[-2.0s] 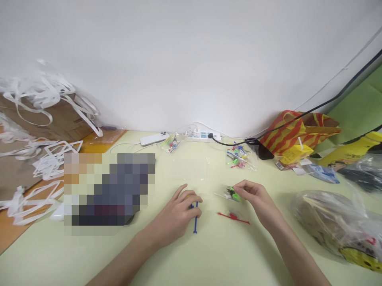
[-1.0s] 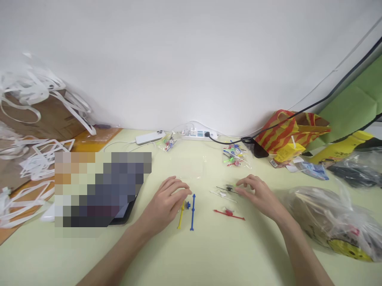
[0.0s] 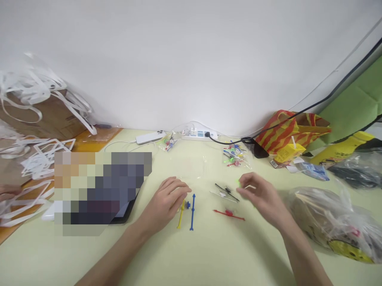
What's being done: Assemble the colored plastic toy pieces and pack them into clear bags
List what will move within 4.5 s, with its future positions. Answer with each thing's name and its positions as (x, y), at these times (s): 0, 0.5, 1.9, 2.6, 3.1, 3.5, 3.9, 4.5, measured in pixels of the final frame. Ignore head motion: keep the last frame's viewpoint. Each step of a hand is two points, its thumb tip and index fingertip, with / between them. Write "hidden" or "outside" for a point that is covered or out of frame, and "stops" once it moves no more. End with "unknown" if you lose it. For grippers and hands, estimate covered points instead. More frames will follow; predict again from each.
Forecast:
green plastic arrow: hidden (199, 211) (197, 213) (203, 211) (207, 219) (211, 218) (208, 215) (211, 206)
green suction cup base: (241, 185) hidden (197, 202) (198, 203) (200, 210) stops
left hand: (185, 195)/(192, 194) (185, 195)/(192, 194) (195, 208)/(201, 197) (196, 209)/(200, 200) (198, 214)/(204, 208) (203, 216)/(205, 210) (202, 214)/(200, 211) (203, 213)/(206, 210)
right hand: (236, 191)/(238, 189) (202, 214)/(201, 213) (204, 203)/(197, 202) (200, 212)/(200, 218) (203, 215)/(208, 223) (209, 217)/(213, 224) (216, 212)/(219, 219) (209, 212)/(219, 222)

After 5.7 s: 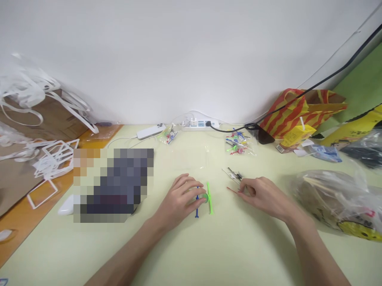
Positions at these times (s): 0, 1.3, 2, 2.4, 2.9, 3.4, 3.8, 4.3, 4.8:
red plastic arrow: (235, 191) (206, 198) (213, 211) (216, 214) (218, 221) (252, 209) (227, 195) (224, 198) (224, 209)
red suction cup base: hidden (205, 201) (210, 210) (213, 211) (216, 217) (199, 203) (214, 199) (215, 194) (213, 195)
left hand: (204, 198)/(207, 195) (207, 205)/(208, 198) (211, 214)/(214, 208) (216, 217)/(213, 211) (218, 221)/(216, 219) (202, 208)/(200, 202) (216, 204)/(215, 198) (218, 196)/(218, 196) (218, 198)/(219, 194)
right hand: (241, 194)/(244, 197) (205, 212)/(211, 217) (218, 217)/(223, 227) (223, 220)/(224, 228) (226, 227)/(227, 234) (256, 223)/(251, 235) (228, 198)/(240, 208) (226, 206)/(239, 212) (239, 178)/(242, 180)

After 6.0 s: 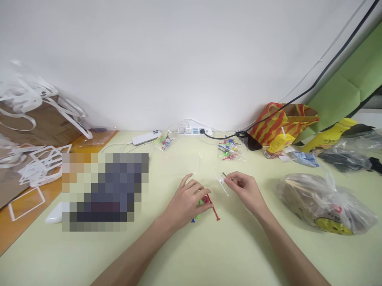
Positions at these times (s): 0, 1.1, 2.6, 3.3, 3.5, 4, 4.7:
white plastic arrow: (224, 187) (212, 195) (210, 193) (221, 195) (224, 195) (228, 203) (228, 203)
white suction cup base: (221, 181) (209, 195) (208, 195) (210, 193) (217, 197) (221, 194) (221, 194)
left hand: (212, 205)/(211, 196) (210, 195)/(211, 194) (211, 198)/(210, 198) (212, 196)/(211, 193) (218, 201)/(220, 195) (222, 206)/(220, 194) (214, 197)/(218, 188)
right hand: (225, 179)/(226, 184) (213, 195)/(216, 202) (213, 201)/(215, 206) (237, 183)/(239, 190) (226, 200)/(232, 208) (232, 182)/(237, 193) (232, 177)/(229, 175)

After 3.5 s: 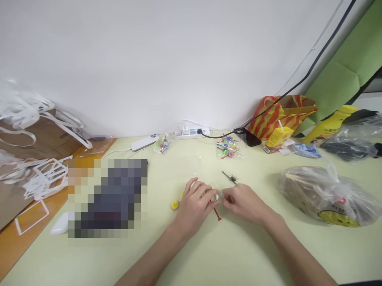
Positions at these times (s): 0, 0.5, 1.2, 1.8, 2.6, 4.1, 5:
black plastic arrow: (230, 179) (230, 175) (227, 179) (212, 195) (209, 195) (208, 191) (233, 185)
black suction cup base: (233, 179) (231, 179) (228, 179) (213, 198) (207, 192) (208, 196) (230, 190)
left hand: (218, 201)/(219, 195) (222, 205)/(220, 194) (213, 197)/(217, 188) (214, 200)/(213, 197) (207, 194)/(207, 191) (206, 194)/(208, 194) (232, 195)/(229, 190)
right hand: (227, 199)/(233, 207) (231, 180)/(237, 191) (230, 176)/(227, 174) (215, 190)/(213, 190) (210, 196)/(211, 199) (216, 198)/(216, 206) (241, 192)/(243, 196)

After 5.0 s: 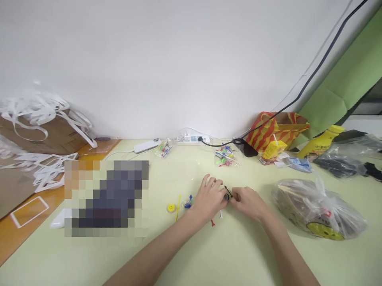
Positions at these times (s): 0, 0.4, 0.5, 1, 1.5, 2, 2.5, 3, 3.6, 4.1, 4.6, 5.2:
yellow plastic arrow: (178, 207) (178, 207) (178, 207) (178, 207) (178, 207) (177, 215) (178, 207) (174, 210) (172, 202) (169, 205) (168, 211) (171, 220)
yellow suction cup base: (171, 208) (171, 208) (171, 208) (171, 208) (169, 197) (169, 197) (165, 193) (167, 194) (167, 189) (176, 200) (174, 204) (175, 210)
left hand: (227, 202)/(225, 197) (192, 195)/(194, 180) (179, 194)/(181, 184) (175, 215)/(173, 206) (170, 199)/(171, 197) (173, 199)/(169, 197) (172, 196)/(165, 195) (172, 197)/(165, 195) (172, 194)/(167, 188) (172, 197)/(179, 201) (172, 206)/(175, 206) (176, 216)/(174, 211)
right hand: (236, 200)/(238, 204) (233, 184)/(238, 195) (223, 186)/(226, 195) (188, 207)/(185, 212) (189, 205)/(185, 209) (182, 207)/(181, 211) (184, 202)/(180, 207) (182, 204)/(179, 209) (188, 198)/(178, 203) (187, 203)/(172, 209) (179, 203)/(178, 208) (180, 205)/(179, 209)

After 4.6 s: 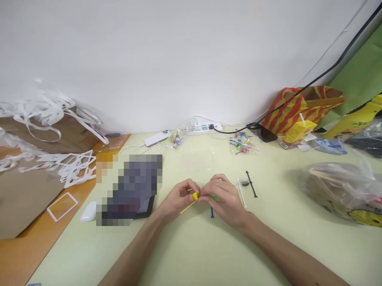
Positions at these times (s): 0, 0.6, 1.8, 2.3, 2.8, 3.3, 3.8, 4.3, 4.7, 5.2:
yellow plastic arrow: (192, 203) (195, 211) (191, 198) (191, 200) (192, 201) stops
blue plastic arrow: (212, 211) (212, 211) (212, 211) (212, 211) (212, 211) (212, 211) (212, 211) (211, 201) (209, 202) (202, 192)
blue suction cup base: hidden hidden (207, 195) (205, 191) (205, 191) (203, 193) (198, 185) (191, 178) stops
left hand: (195, 197)/(196, 196) (200, 207)/(195, 201) (197, 194)/(192, 191) (201, 196)/(196, 192) (202, 198)/(197, 191) (199, 193)/(200, 184) (197, 187)/(197, 187) (190, 182)/(186, 182) (192, 184)/(189, 178) (193, 183)/(192, 176)
right hand: (201, 194)/(201, 199) (202, 196)/(202, 200) (207, 197)/(208, 197) (205, 188)/(205, 193) (205, 187)/(206, 193) (205, 189)/(205, 194) (210, 191)/(209, 193) (214, 197)/(215, 204) (213, 195)/(213, 205) (208, 188)/(205, 192)

